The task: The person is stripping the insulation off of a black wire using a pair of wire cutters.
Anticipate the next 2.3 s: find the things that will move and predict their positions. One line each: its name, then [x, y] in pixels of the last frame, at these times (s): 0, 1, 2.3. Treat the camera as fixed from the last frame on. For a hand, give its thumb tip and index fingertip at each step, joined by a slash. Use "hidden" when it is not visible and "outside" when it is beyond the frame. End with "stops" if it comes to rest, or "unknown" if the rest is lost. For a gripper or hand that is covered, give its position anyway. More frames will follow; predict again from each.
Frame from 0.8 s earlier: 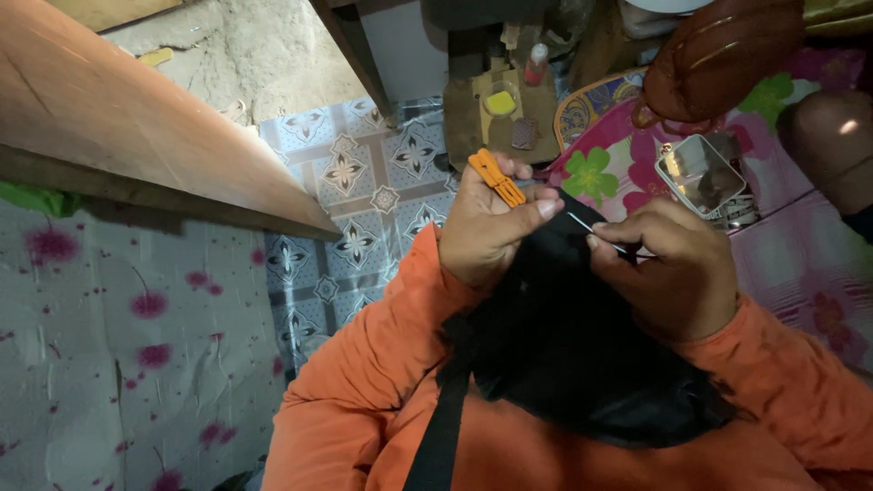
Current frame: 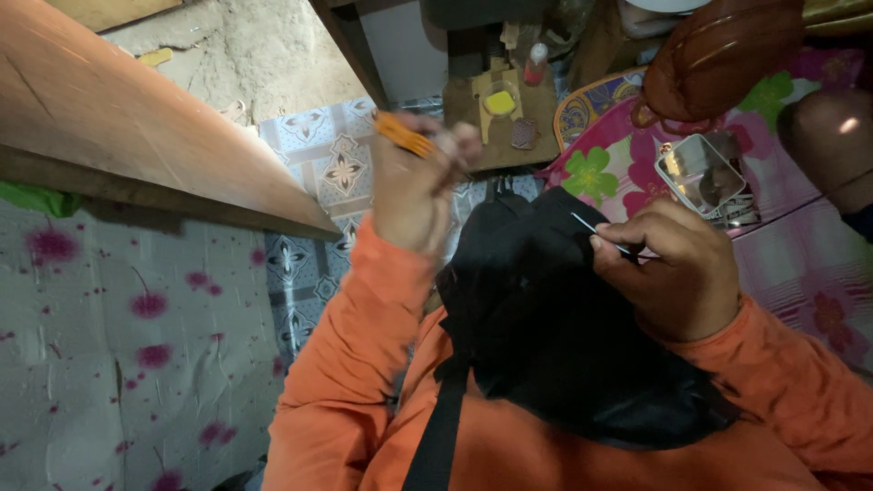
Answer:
orange clothespin: [404, 135] [535, 197] [639, 247]
small black-handled screwdriver: [611, 241] hidden [739, 216]
left hand: [455, 144]/[424, 124] [518, 206]/[531, 169] [541, 264]/[579, 225]
right hand: [592, 243]/[606, 232] [626, 216]/[621, 201] [665, 263]/[675, 242]

